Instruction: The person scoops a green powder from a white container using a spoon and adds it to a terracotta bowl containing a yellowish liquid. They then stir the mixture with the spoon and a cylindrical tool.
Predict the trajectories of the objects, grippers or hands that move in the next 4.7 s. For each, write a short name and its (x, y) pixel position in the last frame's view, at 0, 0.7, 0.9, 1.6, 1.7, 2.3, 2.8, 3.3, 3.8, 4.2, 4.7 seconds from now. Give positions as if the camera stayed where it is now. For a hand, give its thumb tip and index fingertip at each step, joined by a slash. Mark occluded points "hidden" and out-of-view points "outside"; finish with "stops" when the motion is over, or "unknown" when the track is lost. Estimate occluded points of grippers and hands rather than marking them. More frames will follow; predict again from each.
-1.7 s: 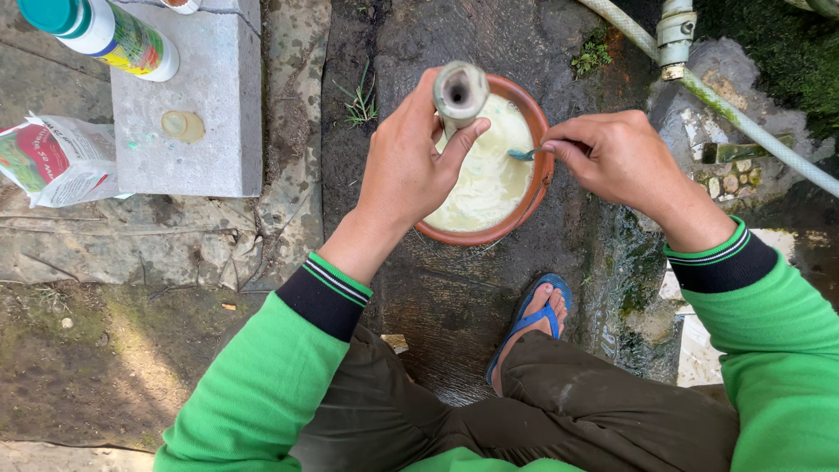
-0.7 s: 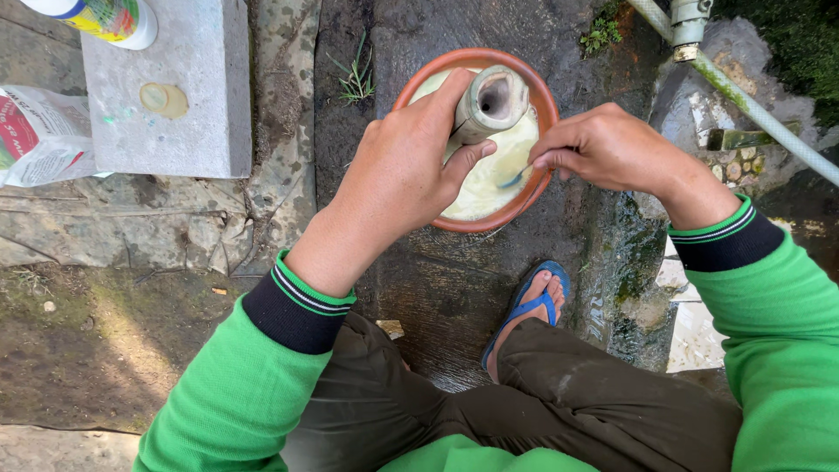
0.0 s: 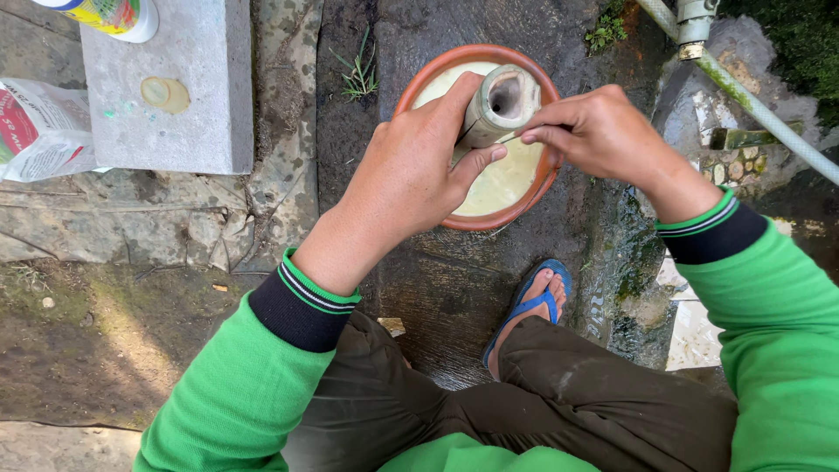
hollow bamboo tube: (493, 117) (488, 121) (481, 120) (448, 102) (447, 102) (445, 102) (445, 104) (449, 105) (458, 108) (461, 116) (464, 116)
small green-stained metal spoon: (511, 138) (513, 181) (538, 141) (508, 113) (504, 122) (493, 142) (491, 146) (497, 146) (523, 153) (494, 160) (487, 206)
left hand: (502, 155)/(489, 91) (502, 160)/(482, 79) (495, 153)/(476, 85) (472, 132)/(457, 66) (473, 133)/(458, 66) (469, 132)/(456, 63) (467, 133)/(455, 64) (471, 135)/(457, 70) (477, 140)/(466, 49) (476, 149)/(459, 89) (478, 149)/(461, 87)
right hand: (530, 135)/(523, 131) (534, 173)/(523, 169) (562, 141)/(559, 135) (544, 111)/(531, 107) (543, 119)/(529, 117) (531, 142)/(517, 137) (523, 148)/(511, 141) (538, 144)/(522, 141) (553, 143)/(549, 139) (526, 147)/(515, 150) (516, 203)/(504, 202)

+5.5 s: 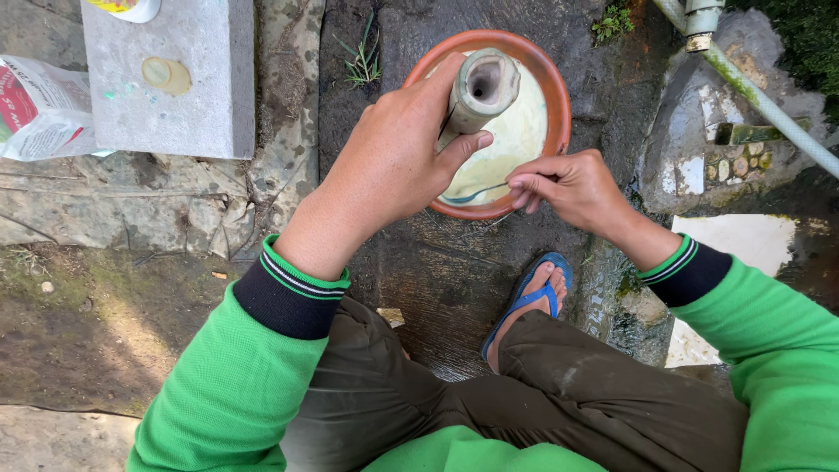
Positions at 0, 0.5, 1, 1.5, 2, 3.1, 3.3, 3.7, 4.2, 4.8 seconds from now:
hollow bamboo tube: (475, 106) (478, 104) (478, 105) (479, 106) (479, 105) (480, 105) (478, 106) (476, 105) (465, 106) (444, 90)
small green-stained metal spoon: (490, 187) (548, 136) (517, 156) (536, 175) (536, 172) (533, 153) (519, 179) (527, 122) (513, 125) (544, 70)
left hand: (489, 138)/(475, 74) (492, 139)/(479, 77) (492, 141)/(478, 74) (491, 139)/(478, 72) (492, 139)/(478, 72) (492, 141)/(476, 75) (489, 141)/(475, 74) (491, 139)/(472, 78) (486, 141)/(472, 69) (481, 126)/(455, 53)
right hand: (520, 178)/(510, 181) (593, 121)/(584, 123) (551, 136)/(541, 142) (564, 147)/(555, 155) (563, 148)/(555, 152) (559, 135)/(550, 132) (537, 159)/(531, 157) (557, 104)/(549, 108) (536, 108)/(525, 115) (575, 62)/(564, 65)

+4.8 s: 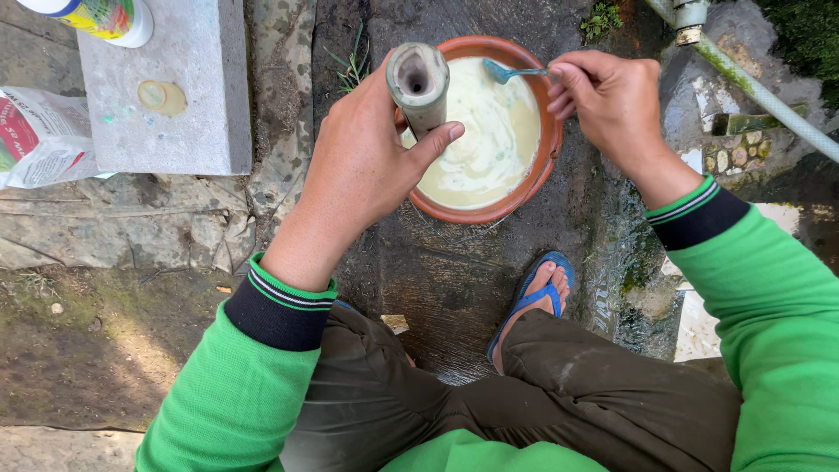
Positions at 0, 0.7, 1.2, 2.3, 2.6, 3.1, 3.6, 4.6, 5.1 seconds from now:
hollow bamboo tube: (423, 98) (415, 90) (431, 93) (439, 108) (438, 111) (445, 112) stops
small green-stained metal spoon: (527, 72) (524, 115) (517, 182) (505, 126) (507, 141) (525, 159) (530, 157) (471, 179) (514, 168)
left hand: (462, 132)/(432, 61) (457, 106)/(425, 55) (468, 115)/(437, 52) (460, 148)/(442, 66) (458, 151)/(440, 76) (461, 152)/(443, 71) (463, 154)/(443, 78) (464, 152)/(447, 77) (466, 153)/(445, 64)
right hand: (557, 64)/(547, 67) (557, 99)/(548, 101) (533, 170)/(529, 160) (522, 117)/(516, 115) (534, 117)/(526, 123) (542, 155)/(540, 139) (550, 147)/(545, 139) (487, 171)/(483, 165) (536, 161)/(531, 152)

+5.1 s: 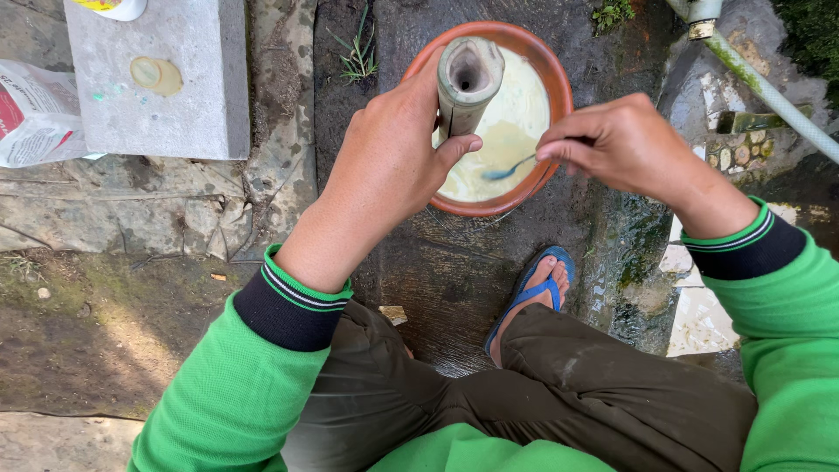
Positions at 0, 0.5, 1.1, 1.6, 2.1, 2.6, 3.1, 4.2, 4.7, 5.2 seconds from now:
hollow bamboo tube: (464, 100) (460, 101) (459, 102) (429, 96) (404, 92) (409, 93) (430, 68) (435, 67) stops
small green-stained metal spoon: (523, 161) (537, 169) (496, 80) (476, 70) (502, 44) (492, 45) (514, 117) (472, 135) (445, 142) (475, 146)
left hand: (478, 143)/(462, 50) (475, 145)/(461, 71) (473, 144)/(462, 58) (450, 143)/(445, 86) (433, 130)/(427, 76) (436, 130)/(431, 73) (461, 102)/(441, 40) (462, 98)/(441, 40) (463, 102)/(442, 38) (465, 100)/(445, 28)
right hand: (547, 154)/(541, 145) (545, 158)/(545, 143) (520, 93)/(509, 81) (495, 81)/(492, 70) (530, 49)/(534, 45) (518, 56)/(521, 52) (548, 121)/(542, 115) (511, 162)/(489, 143) (476, 164)/(456, 147) (518, 173)/(496, 155)

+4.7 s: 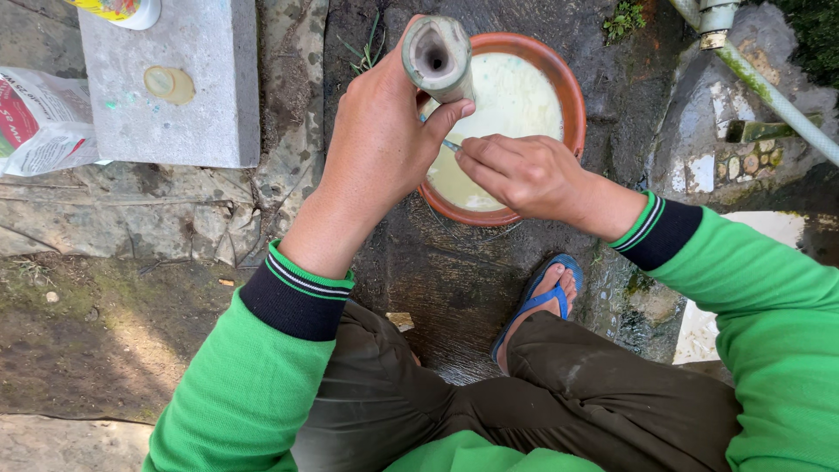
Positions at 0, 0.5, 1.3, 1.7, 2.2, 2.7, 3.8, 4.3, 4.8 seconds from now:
hollow bamboo tube: (446, 73) (448, 73) (443, 74) (448, 73) (454, 76) (454, 76) (457, 79) (457, 79) (445, 96)
small green-stained metal spoon: (452, 146) (482, 150) (521, 144) (556, 138) (566, 104) (540, 121) (538, 91) (563, 72) (540, 65)
left hand: (472, 107)/(453, 44) (474, 105)/(455, 34) (477, 110)/(461, 46) (481, 107)/(466, 44) (483, 111)/(471, 47) (483, 110)/(471, 48) (487, 112)/(476, 49) (488, 115)/(476, 50) (479, 123)/(469, 66)
right hand: (483, 168)/(463, 151) (525, 177)/(504, 159) (550, 155)/(550, 149) (567, 165)/(575, 167) (571, 118)/(587, 132) (558, 147)/(570, 152) (564, 126)/(561, 114) (583, 104)/(584, 97) (565, 92)/(564, 83)

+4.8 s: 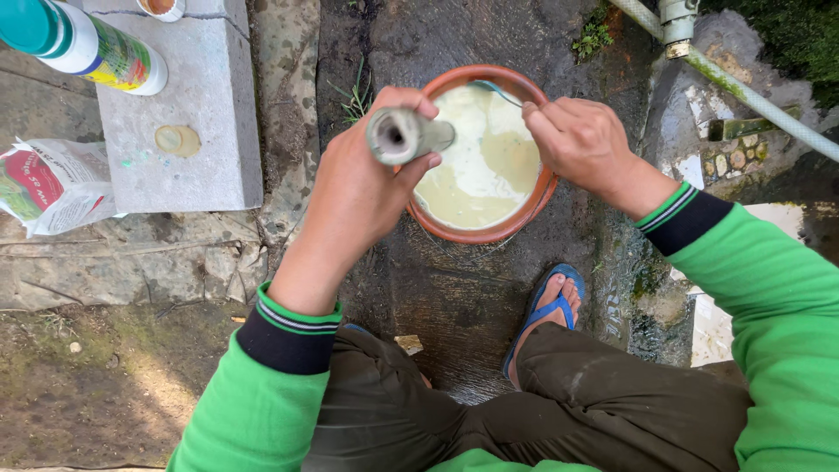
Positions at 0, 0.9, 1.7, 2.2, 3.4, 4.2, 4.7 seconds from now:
hollow bamboo tube: (413, 135) (389, 149) (399, 142) (399, 141) (406, 140) stops
small green-stained metal spoon: (506, 96) (497, 85) (528, 107) (506, 144) (472, 184) (447, 208) (456, 208)
left hand: (447, 156)/(430, 108) (415, 172)/(403, 127) (427, 164)/(415, 118) (427, 166)/(413, 120) (433, 167)/(424, 123) stops
right hand: (532, 118)/(530, 110) (528, 101)/(530, 93) (560, 116)/(560, 109) (539, 142)/(539, 140) (511, 180)/(489, 180) (483, 210)/(464, 209) (495, 212)/(476, 209)

